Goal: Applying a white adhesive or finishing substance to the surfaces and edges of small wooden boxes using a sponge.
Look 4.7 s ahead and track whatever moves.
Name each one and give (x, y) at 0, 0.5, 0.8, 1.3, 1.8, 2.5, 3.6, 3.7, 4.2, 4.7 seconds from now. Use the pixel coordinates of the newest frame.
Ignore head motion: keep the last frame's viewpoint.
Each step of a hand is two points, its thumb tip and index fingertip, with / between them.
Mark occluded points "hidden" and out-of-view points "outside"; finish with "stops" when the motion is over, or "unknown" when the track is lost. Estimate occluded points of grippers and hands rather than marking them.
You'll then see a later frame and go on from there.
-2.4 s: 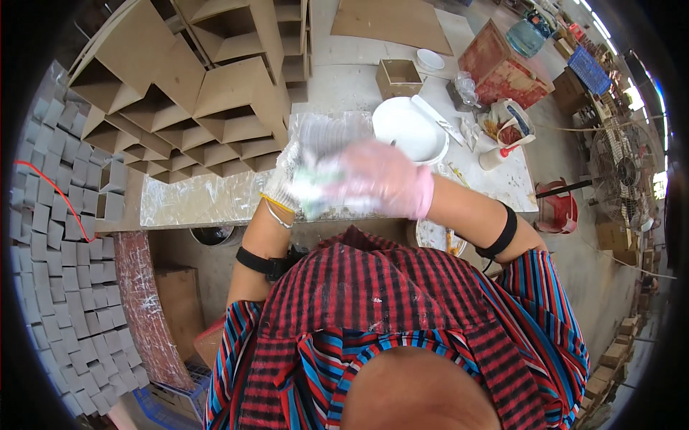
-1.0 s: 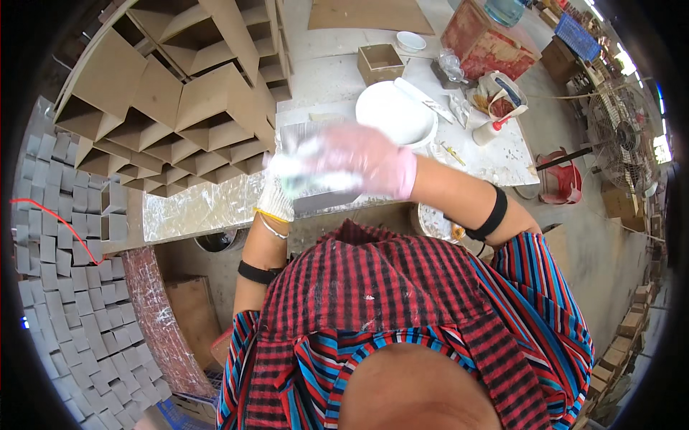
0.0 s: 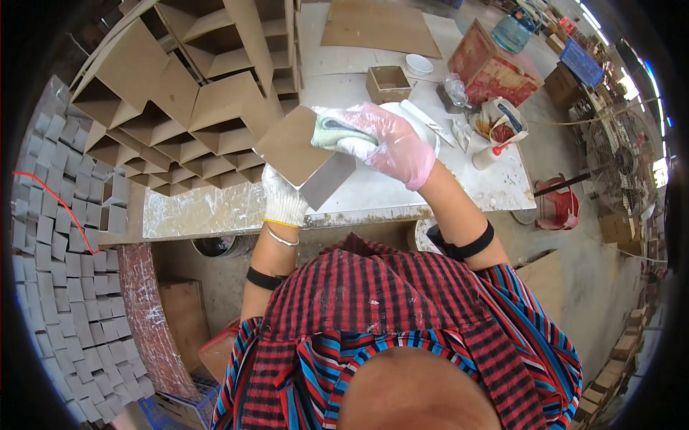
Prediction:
small wooden box with whitish coating: (306, 156) (303, 141) (303, 141) (307, 145) (313, 158) (329, 169) (337, 174) (327, 173) (317, 174) (325, 173)
folded green sponge cloth: (340, 133) (349, 128) (349, 134) (360, 126) (340, 136) (320, 153) (332, 133) (314, 185) (306, 188) (329, 115)
left hand: (282, 150)/(298, 134) (277, 136)/(298, 121) (277, 138)/(296, 126) (275, 140)/(296, 128) (268, 137)/(298, 125) (298, 144)/(316, 138) (289, 145)/(319, 142) (289, 151)/(327, 149) (274, 152)/(307, 145) (276, 147)/(303, 143)
right hand: (344, 148)/(325, 113) (352, 145)/(339, 115) (346, 165)/(330, 136) (362, 135)/(357, 111) (345, 151)/(325, 120) (324, 163)/(296, 149) (336, 149)/(316, 125) (329, 185)/(299, 171) (321, 187)/(284, 177) (337, 130)/(320, 101)

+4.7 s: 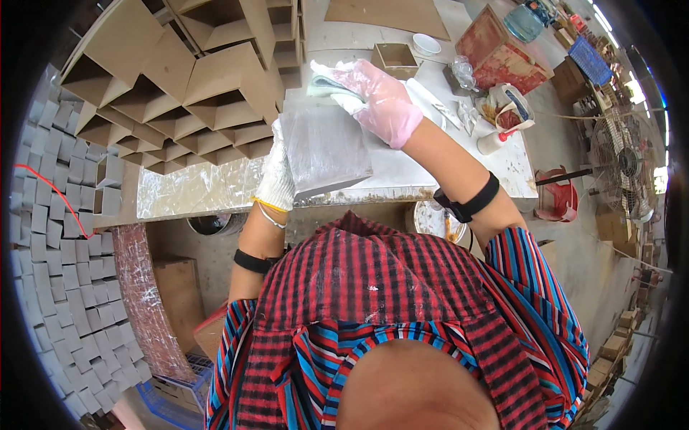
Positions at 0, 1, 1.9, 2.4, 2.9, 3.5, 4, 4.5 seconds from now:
small wooden box with whitish coating: (326, 149) (309, 155) (299, 150) (301, 152) (292, 141) (325, 156) (330, 158) (332, 157)
folded green sponge cloth: (334, 88) (316, 165) (351, 166) (372, 133) (345, 159) (352, 88) (335, 105) (362, 90)
left hand: (275, 121)/(304, 118) (269, 129)/(302, 118) (254, 126)/(289, 116) (252, 127)/(289, 117) (245, 125)/(273, 113) (275, 127)/(311, 122) (284, 126)/(315, 125) (319, 158)/(319, 137)
right hand: (342, 105)/(325, 73) (333, 169)/(295, 150) (373, 168)/(335, 148) (375, 150)/(356, 124) (365, 163)/(337, 143) (364, 99)/(343, 73) (336, 115)/(313, 85) (360, 84)/(354, 64)

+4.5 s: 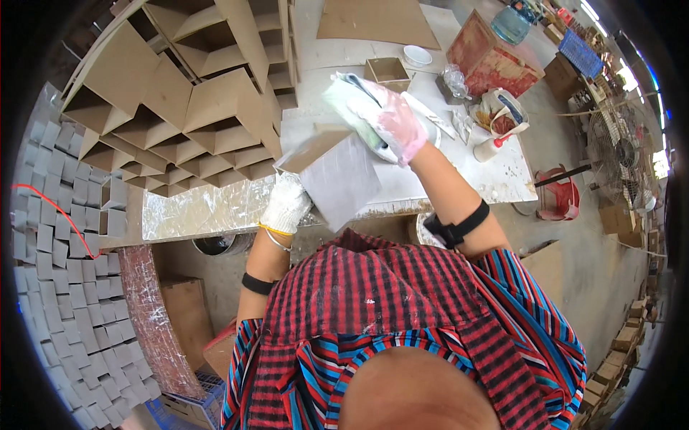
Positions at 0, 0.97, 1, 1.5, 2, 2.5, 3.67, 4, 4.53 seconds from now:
small wooden box with whitish coating: (329, 176) (313, 144) (314, 144) (322, 156) (317, 166) (318, 154) (326, 140) (326, 145) (331, 157)
folded green sponge cloth: (354, 110) (365, 132) (364, 136) (406, 126) (398, 139) (415, 133) (360, 111) (361, 124) (339, 133)
left hand: (317, 178)/(316, 158) (288, 133)/(308, 124) (288, 133)/(308, 123) (293, 147)/(313, 138) (290, 165)/(305, 153) (290, 151)/(309, 138) (290, 122)/(316, 112) (277, 123)/(318, 119) (281, 127)/(321, 129)
right hand: (351, 104)/(345, 85) (358, 149)/(343, 127) (361, 145)/(348, 122) (409, 137)/(409, 122) (402, 145)/(403, 135) (415, 124)/(411, 120) (361, 136)/(351, 108) (366, 138)/(350, 110) (346, 147)/(328, 124)

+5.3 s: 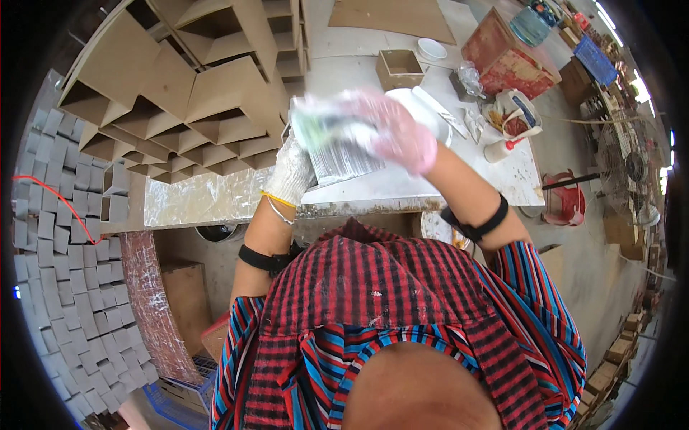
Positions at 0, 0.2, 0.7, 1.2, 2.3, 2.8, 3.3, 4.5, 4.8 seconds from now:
small wooden box with whitish coating: (337, 146) (329, 153) (341, 155) (333, 153) (327, 153) (324, 153) (331, 165) (318, 149) (320, 160)
folded green sponge cloth: (322, 127) (313, 144) (329, 106) (325, 105) (336, 113) (409, 112) (403, 120) (416, 120) (400, 136)
left hand: (303, 123)/(315, 115) (307, 120)/(317, 110) (290, 119)/(315, 116) (287, 119)/(309, 112) (285, 112)/(310, 108) (279, 123)/(313, 119) (288, 132)/(321, 131) (330, 185)/(332, 163) (304, 169)/(301, 153)
right hand: (344, 143)/(315, 113) (331, 152)/(306, 130) (345, 113)/(321, 91) (342, 118)/(322, 90) (353, 120)/(333, 99) (434, 99)/(398, 84) (421, 108)/(393, 99) (447, 106)/(407, 90) (424, 122)/(396, 109)

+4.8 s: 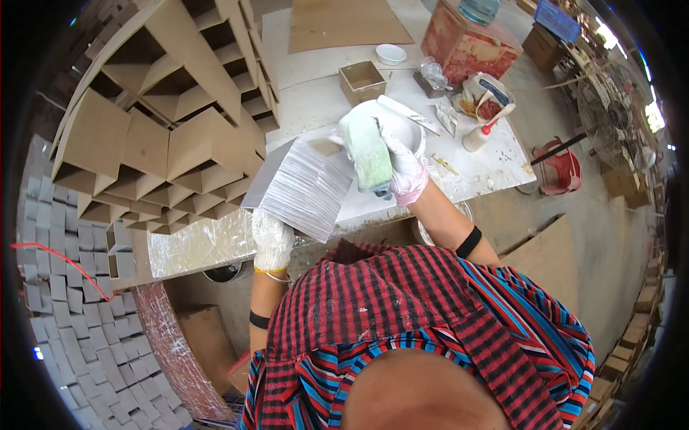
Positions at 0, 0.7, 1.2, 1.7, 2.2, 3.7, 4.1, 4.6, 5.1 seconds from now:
small wooden box with whitish coating: (300, 189) (289, 196) (290, 194) (286, 196) (304, 194) (293, 178) (316, 176) (321, 184) (323, 189)
folded green sponge cloth: (367, 152) (365, 157) (351, 160) (358, 147) (293, 170) (335, 167) (319, 97) (306, 118) (327, 108)
left hand: (287, 201)/(282, 187) (254, 208)/(264, 194) (259, 206)/(269, 191) (249, 207)/(263, 189) (259, 180)/(278, 165) (242, 160)/(272, 144) (264, 155)/(291, 143) (266, 166)/(295, 155) (283, 177)/(300, 167)
right hand: (386, 134)/(359, 127) (359, 146)/(350, 143) (354, 150)/(344, 148) (364, 139)/(343, 129) (313, 170)/(281, 146) (339, 182)/(325, 168) (327, 103)/(311, 89) (316, 112)/(290, 103) (326, 115)/(309, 96)

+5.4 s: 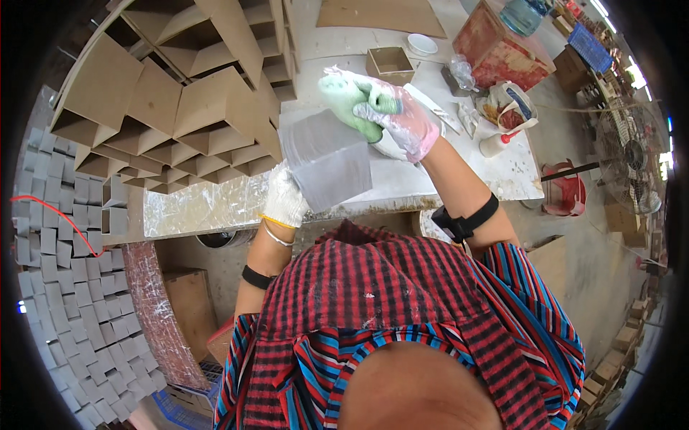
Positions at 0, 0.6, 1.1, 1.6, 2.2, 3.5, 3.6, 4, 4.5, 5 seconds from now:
small wooden box with whitish coating: (326, 159) (328, 160) (336, 167) (333, 168) (323, 158) (315, 174) (319, 180) (314, 202) (257, 206) (220, 251)
folded green sponge cloth: (356, 105) (329, 185) (311, 139) (325, 112) (342, 161) (389, 126) (354, 142) (298, 121) (312, 140) (266, 190)
left hand: (293, 154)/(312, 144) (312, 136)/(332, 131) (303, 148)/(327, 146) (299, 150)/(317, 147) (297, 131)/(312, 128) (281, 168)/(297, 156) (287, 165)/(302, 157) (295, 199)/(299, 182) (270, 246)/(269, 216) (242, 278)/(231, 251)
right hand: (356, 114)/(346, 89) (339, 177)/(312, 174) (329, 137)/(298, 126) (338, 132)/(309, 101) (357, 164)/(335, 149) (383, 136)/(381, 107) (363, 146)/(348, 119) (316, 130)/(285, 111) (313, 150)/(306, 121) (271, 196)/(249, 172)

